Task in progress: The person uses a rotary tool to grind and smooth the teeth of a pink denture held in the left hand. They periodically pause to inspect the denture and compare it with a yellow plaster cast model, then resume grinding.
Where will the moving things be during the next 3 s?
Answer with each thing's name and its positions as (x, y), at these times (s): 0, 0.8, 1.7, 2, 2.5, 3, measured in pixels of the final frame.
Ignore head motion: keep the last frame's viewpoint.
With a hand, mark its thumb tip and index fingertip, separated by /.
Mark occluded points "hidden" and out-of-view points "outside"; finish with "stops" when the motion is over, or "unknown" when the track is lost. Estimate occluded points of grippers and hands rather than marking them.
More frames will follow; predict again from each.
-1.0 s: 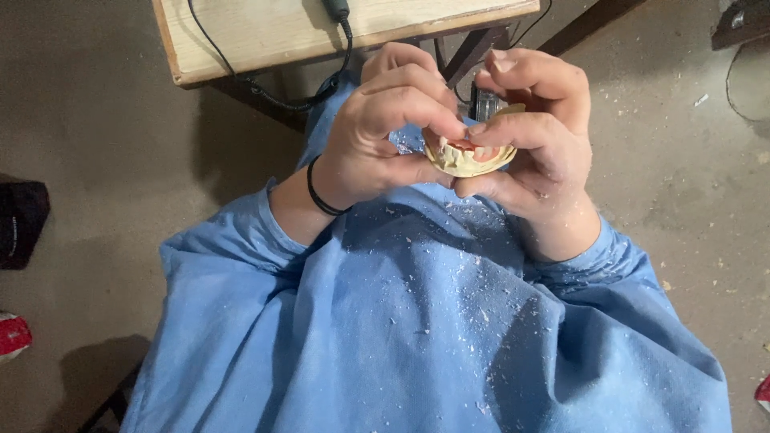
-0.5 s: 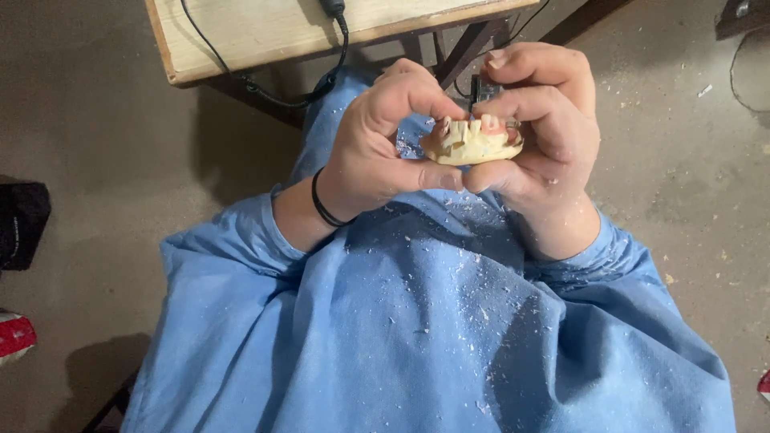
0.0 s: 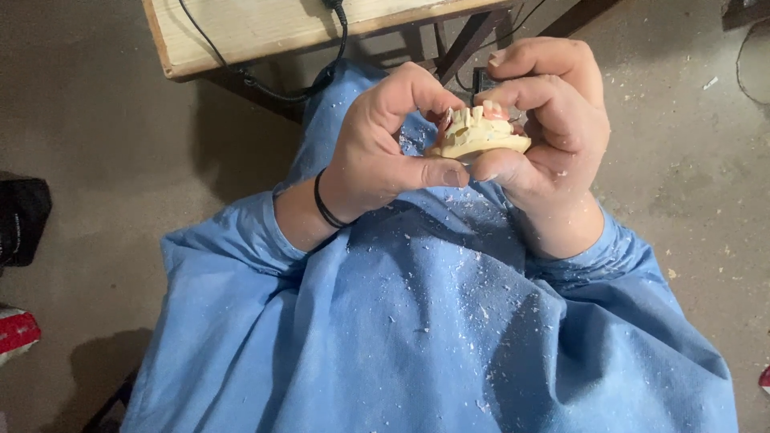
yellow plaster cast with pink denture: (479, 132) (440, 125) (439, 124) (438, 118) (473, 90) (451, 104)
left hand: (470, 180)/(459, 115) (471, 160)/(457, 90) (467, 165)/(456, 95) (468, 152)/(449, 93) (460, 137)/(456, 91) (426, 157)/(431, 116)
right hand: (487, 174)/(484, 105) (473, 161)/(473, 97) (469, 171)/(473, 113) (477, 148)/(459, 54) (459, 147)/(481, 33) (441, 157)/(451, 50)

